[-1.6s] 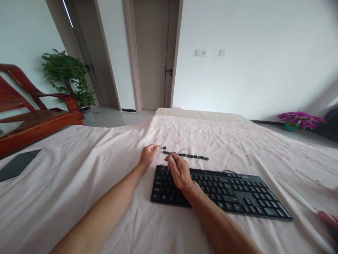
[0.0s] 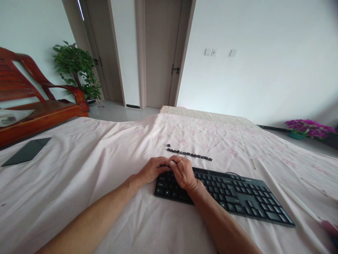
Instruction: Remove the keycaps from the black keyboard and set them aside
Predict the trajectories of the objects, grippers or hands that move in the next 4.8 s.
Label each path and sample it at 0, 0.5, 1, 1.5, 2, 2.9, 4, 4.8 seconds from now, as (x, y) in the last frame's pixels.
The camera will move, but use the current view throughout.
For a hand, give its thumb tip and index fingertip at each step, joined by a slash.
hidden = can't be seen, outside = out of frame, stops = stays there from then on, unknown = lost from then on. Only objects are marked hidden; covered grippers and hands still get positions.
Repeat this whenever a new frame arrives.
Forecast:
black keycap: hidden hidden (164, 157) (165, 160) (171, 152) (172, 145) stops
metal wire keycap puller: (175, 162) (174, 160) (173, 154) (168, 159) (177, 149) hidden (174, 154) (174, 162)
left hand: (171, 168)/(174, 167) (169, 164)/(171, 161) (165, 159)/(165, 152) (167, 160)/(167, 150) (164, 158)/(167, 152) (164, 158)/(169, 156) (165, 159)/(170, 158) (173, 169)/(172, 172)
right hand: (170, 161)/(167, 164) (171, 158)/(167, 160) (175, 155)/(168, 152) (170, 157)/(167, 158) (173, 152)/(173, 152) (175, 144)/(174, 144) (172, 153)/(172, 151) (171, 161)/(169, 167)

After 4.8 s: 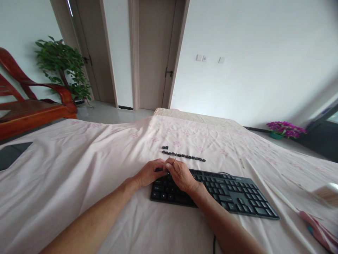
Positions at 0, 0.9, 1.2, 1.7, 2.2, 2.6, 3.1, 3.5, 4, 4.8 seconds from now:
left hand: (169, 172)/(168, 175) (172, 171)/(168, 174) (170, 173)/(169, 173) (166, 172)/(172, 166) (167, 170)/(172, 169) stops
right hand: (167, 163)/(165, 170) (174, 164)/(169, 170) (174, 163)/(168, 168) (181, 159)/(173, 163) (179, 161)/(173, 167) (176, 161)/(172, 168) (174, 163)/(170, 170) (174, 163)/(170, 169) (172, 162)/(169, 169) (175, 159)/(171, 167)

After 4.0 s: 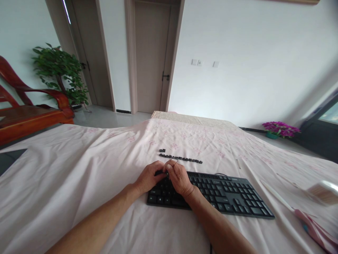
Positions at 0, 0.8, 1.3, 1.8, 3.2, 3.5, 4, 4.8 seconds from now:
metal wire keycap puller: (169, 170) (170, 170) (169, 169) (167, 170) (164, 166) (164, 164) (165, 167) (166, 166)
left hand: (167, 174)/(166, 173) (164, 175)/(168, 172) (167, 174)/(167, 173) (168, 174)/(165, 175) (159, 161)/(160, 159) (161, 163)/(162, 157) (162, 166)/(161, 155) (162, 165)/(160, 154)
right hand: (168, 165)/(165, 172) (171, 162)/(167, 170) (167, 166)/(164, 172) (165, 168)/(162, 173) (167, 167)/(161, 165) (168, 166)/(162, 160) (166, 165)/(161, 160) (166, 167)/(163, 163)

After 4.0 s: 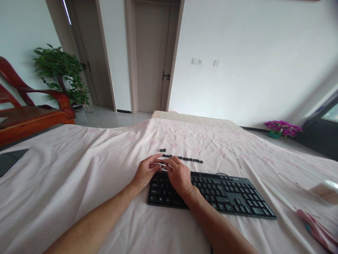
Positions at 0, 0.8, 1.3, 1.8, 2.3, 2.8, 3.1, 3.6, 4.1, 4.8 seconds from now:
black keycap: (162, 167) (164, 166) (168, 160) (170, 150) (167, 152) stops
metal wire keycap puller: (165, 167) (167, 166) (173, 158) hidden hidden hidden hidden hidden hidden (171, 164)
left hand: (163, 166)/(162, 155) (163, 165)/(161, 153) (158, 161)/(159, 154) (159, 162)/(162, 158) (159, 162)/(162, 160) (159, 163)/(162, 160) (159, 163)/(163, 160) (158, 163)/(162, 160) (159, 163)/(163, 160) (161, 166)/(165, 164)
right hand: (166, 165)/(162, 160) (166, 166)/(163, 163) (170, 162)/(170, 160) (172, 151)/(171, 150) (170, 152)/(169, 151) (167, 148)/(167, 150) (166, 150)/(166, 150) (167, 149)/(167, 150) (167, 147)/(168, 150) (170, 160)/(171, 163)

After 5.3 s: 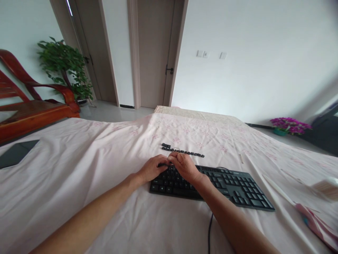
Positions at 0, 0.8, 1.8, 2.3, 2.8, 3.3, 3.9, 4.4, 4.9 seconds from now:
black keycap: hidden hidden (167, 159) (175, 144) (172, 146) stops
left hand: (166, 167)/(171, 166) (175, 167)/(171, 170) (169, 162)/(170, 149) (162, 154)/(164, 148) (162, 154)/(165, 151) (162, 155)/(166, 151) (166, 157)/(169, 155) (168, 160)/(172, 159) (174, 166)/(173, 167)
right hand: (169, 157)/(168, 163) (176, 158)/(170, 165) (170, 158)/(169, 159) (177, 144)/(177, 144) (174, 145)/(175, 145) (176, 137)/(176, 143) (176, 150)/(174, 150) (174, 156)/(174, 162) (167, 161)/(169, 166)

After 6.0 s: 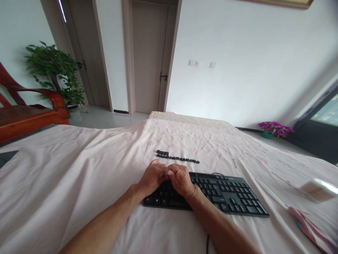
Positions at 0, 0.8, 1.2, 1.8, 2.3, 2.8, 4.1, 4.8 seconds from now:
metal wire keycap puller: (172, 172) (174, 174) (175, 174) (177, 171) (175, 168) (168, 165) (170, 165) (172, 165)
left hand: (173, 175)/(171, 179) (172, 174)/(171, 180) (174, 176)/(171, 181) (169, 174)/(171, 173) (169, 181)/(168, 177) (162, 166)/(163, 164) (166, 168)/(165, 161) (165, 165)/(164, 161)
right hand: (167, 170)/(166, 176) (170, 172)/(168, 179) (175, 167)/(170, 176) (182, 164)/(173, 168) (175, 167)/(169, 162) (170, 166)/(165, 162) (170, 166)/(167, 165) (170, 165)/(170, 165)

